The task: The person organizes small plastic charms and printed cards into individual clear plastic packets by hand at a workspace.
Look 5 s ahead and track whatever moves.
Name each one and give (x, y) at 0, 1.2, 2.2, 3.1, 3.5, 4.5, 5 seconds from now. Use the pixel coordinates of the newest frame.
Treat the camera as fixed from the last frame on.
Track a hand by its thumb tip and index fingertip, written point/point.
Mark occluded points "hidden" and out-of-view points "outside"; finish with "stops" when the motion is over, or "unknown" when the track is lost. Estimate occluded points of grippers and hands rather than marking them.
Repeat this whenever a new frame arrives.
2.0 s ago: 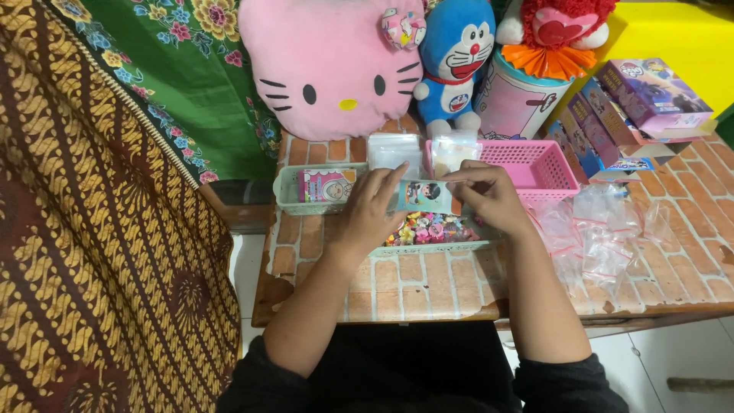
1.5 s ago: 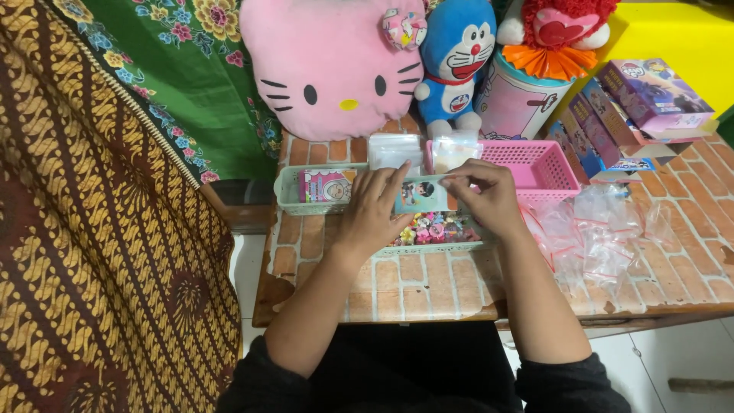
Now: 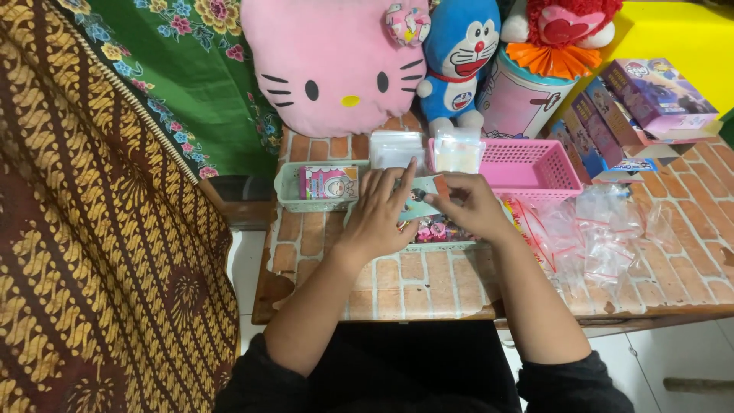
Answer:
teal and cream cartoon card in clear packet: (417, 197) (422, 182) (418, 185) (416, 185) (414, 182) (414, 181) (414, 176)
left hand: (413, 217)/(416, 162) (402, 184)/(396, 173) (390, 176)/(386, 163) (389, 175)/(402, 160) (392, 174)/(402, 152) (395, 181)/(404, 150) (389, 175)/(400, 176)
right hand: (427, 199)/(430, 201) (451, 169)/(455, 171) (440, 181)/(440, 200) (440, 178)/(448, 203) (438, 172)/(454, 203) (438, 173)/(443, 200) (449, 165)/(437, 165)

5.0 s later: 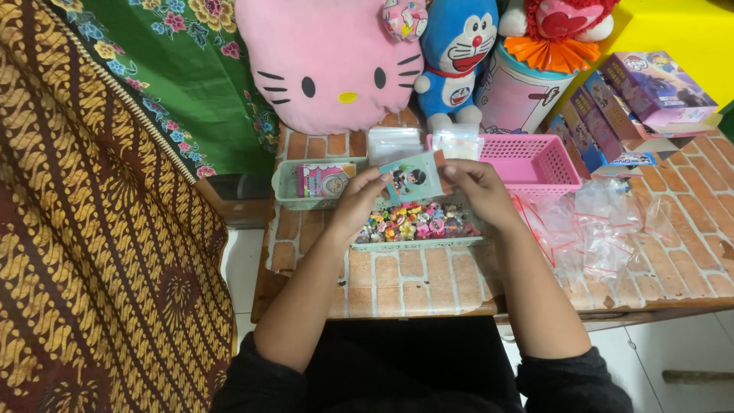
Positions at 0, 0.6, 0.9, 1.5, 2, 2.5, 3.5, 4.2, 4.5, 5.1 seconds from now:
teal and cream cartoon card in clear packet: (411, 179) (421, 187) (423, 195) (415, 191) (417, 197) (418, 192) (415, 187) (469, 157) (481, 155) (470, 162)
left hand: (385, 179)/(396, 179) (404, 192)/(401, 176) (406, 195)/(405, 187) (395, 185)/(390, 170) (421, 222)/(415, 197) (405, 195)/(398, 186) (386, 180)/(386, 178) (436, 140)/(435, 136) (451, 143)/(453, 138) (443, 158)/(437, 145)
right hand: (445, 168)/(432, 168) (439, 177)/(444, 142) (437, 179)/(446, 150) (448, 172)/(446, 159) (445, 186)/(428, 177) (446, 171)/(448, 143) (439, 182)/(439, 160) (485, 149)/(486, 144) (502, 151)/(506, 145) (493, 165)/(490, 155)

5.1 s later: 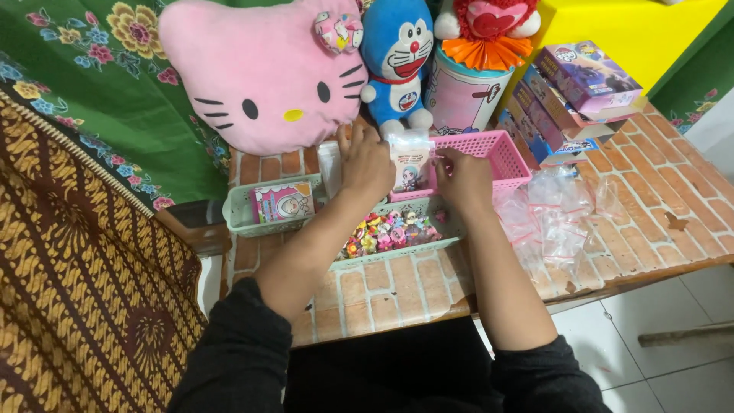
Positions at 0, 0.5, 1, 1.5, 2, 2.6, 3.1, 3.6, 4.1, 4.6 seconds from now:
clear plastic packet: hidden hidden hidden (355, 186) (362, 196) (361, 206) (365, 212) (364, 217) (358, 198) (366, 207)
left hand: (389, 162)/(382, 150) (363, 164)/(359, 151) (341, 183)/(336, 173) (347, 200)/(357, 178) (346, 204)/(344, 181) (345, 195)/(343, 198) (350, 201)/(354, 210) (344, 199)/(350, 206) (342, 200)/(333, 171) (346, 202)/(340, 179)
right hand: (439, 162)/(436, 153) (435, 165)/(432, 153) (374, 207)/(361, 184) (376, 207)/(372, 197) (388, 193)/(387, 173) (388, 188)/(378, 194) (390, 202)/(377, 201) (384, 221)/(370, 198) (387, 206)/(378, 178) (379, 216)/(370, 192)

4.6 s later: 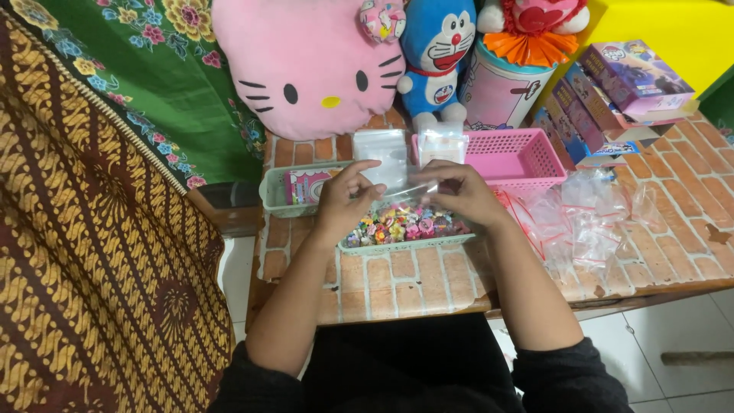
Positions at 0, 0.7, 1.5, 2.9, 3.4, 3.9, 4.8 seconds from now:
clear plastic packet: (404, 194) (398, 184) (398, 187) (299, 230) (295, 226) (299, 227) (353, 160)
pink cartoon card with green corner: (313, 186) (313, 186) (313, 186) (313, 186) (313, 186) (309, 182) (399, 153)
left hand: (384, 188)/(380, 165) (374, 180)/(376, 160) (404, 219)/(408, 166) (318, 228)/(290, 201) (309, 226)/(286, 198) (313, 226)/(294, 201) (364, 158)/(340, 127)
right hand: (417, 204)/(410, 179) (415, 201)/(405, 168) (403, 215)/(399, 183) (327, 187)/(322, 168) (324, 190)/(324, 173) (331, 182)/(330, 178) (406, 181)/(418, 113)

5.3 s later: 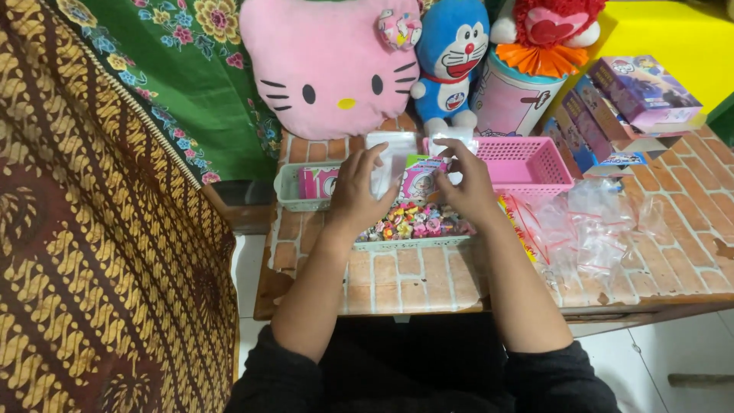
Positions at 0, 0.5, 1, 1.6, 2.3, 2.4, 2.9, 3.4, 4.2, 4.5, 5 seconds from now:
clear plastic packet: (384, 173) (391, 172) (388, 171) (388, 175) (389, 184) (388, 185) (394, 188) (399, 171) stops
pink cartoon card with green corner: (421, 179) (442, 140) (429, 155) (422, 173) (411, 181) (406, 183) (400, 188) (411, 171) stops
left hand: (395, 184)/(387, 146) (399, 188)/(384, 147) (396, 186)/(385, 146) (391, 189)/(381, 142) (395, 201)/(395, 147) (394, 201)/(395, 148) (398, 207)/(399, 149) (389, 175)/(363, 134) (384, 168)/(384, 157) stops
right hand: (439, 172)/(437, 142) (456, 154)/(467, 150) (441, 166)/(442, 149) (444, 172)/(433, 165) (428, 176)/(439, 187) (421, 179)/(429, 184) (412, 185)/(414, 181) (430, 169)/(431, 181) (424, 169)/(436, 194) stops

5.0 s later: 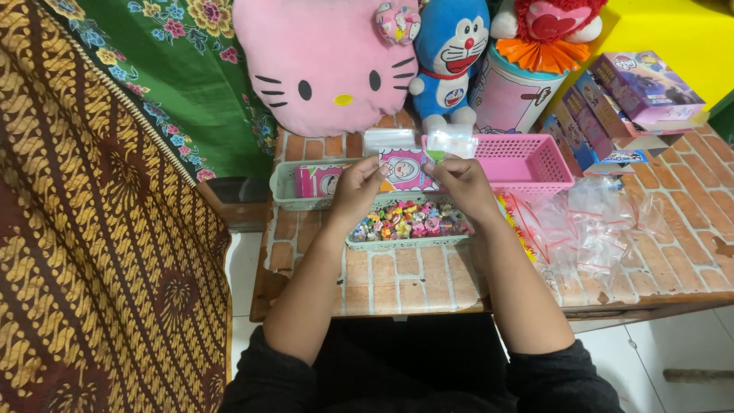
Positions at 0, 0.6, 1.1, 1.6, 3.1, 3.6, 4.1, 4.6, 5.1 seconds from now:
clear plastic packet: (403, 170) (403, 168) (399, 162) (409, 183) (420, 183) (418, 181) (434, 163) (461, 158) (454, 160)
pink cartoon card with green corner: (407, 170) (406, 168) (399, 162) (409, 183) (420, 184) (418, 183) (434, 164) (461, 159) (454, 163)
left hand: (382, 167)/(384, 158) (380, 164)/(383, 158) (375, 164)/(380, 163) (391, 171)/(388, 162) (399, 180)/(396, 183) (395, 177)/(393, 173) (409, 165)/(406, 161) (441, 152)/(443, 137) (437, 153)/(439, 138)
right hand: (424, 167)/(439, 192) (415, 166)/(414, 175) (428, 163)/(431, 140) (433, 165)/(436, 132) (440, 157)/(449, 134) (435, 166)/(440, 142) (452, 161)/(458, 138) (484, 153)/(488, 141) (478, 164)/(479, 153)

